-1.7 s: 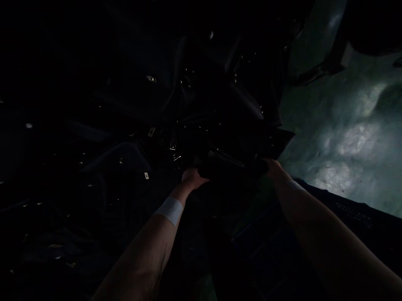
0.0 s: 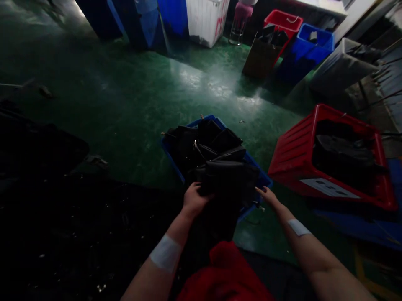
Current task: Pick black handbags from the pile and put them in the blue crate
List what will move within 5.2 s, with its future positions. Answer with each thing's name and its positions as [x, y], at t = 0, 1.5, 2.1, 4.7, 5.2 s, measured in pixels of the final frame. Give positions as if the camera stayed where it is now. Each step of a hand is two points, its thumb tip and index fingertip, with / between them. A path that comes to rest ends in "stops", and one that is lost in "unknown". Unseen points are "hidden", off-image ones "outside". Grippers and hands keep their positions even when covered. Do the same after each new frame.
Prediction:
bunch of black handbags: hidden hidden hidden [95, 262] [194, 225]
left hand: [213, 197]/[207, 191] [154, 253]/[141, 253] outside unknown
right hand: [255, 188]/[260, 188] [177, 219]/[172, 203] [130, 269]/[129, 256] [93, 256]/[110, 245] [199, 224]/[208, 227]

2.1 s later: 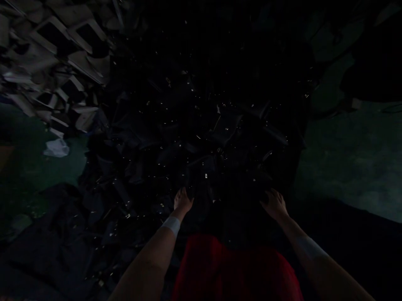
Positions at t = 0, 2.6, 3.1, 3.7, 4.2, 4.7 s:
bunch of black handbags: hidden [307, 195] outside outside outside outside
right hand: [262, 201]/[267, 193] [338, 211]/[340, 220] outside outside outside outside

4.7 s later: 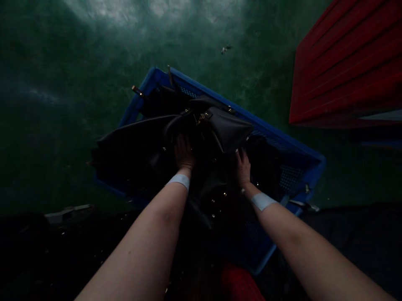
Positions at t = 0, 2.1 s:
left hand: [192, 151]/[187, 138] outside
right hand: [237, 163]/[236, 150] outside

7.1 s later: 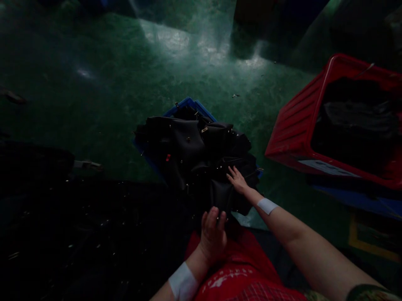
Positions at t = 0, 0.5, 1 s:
bunch of black handbags: [219, 184] [216, 181] [212, 171]
left hand: [221, 224]/[222, 211] [187, 190]/[196, 182] [202, 169]/[199, 159]

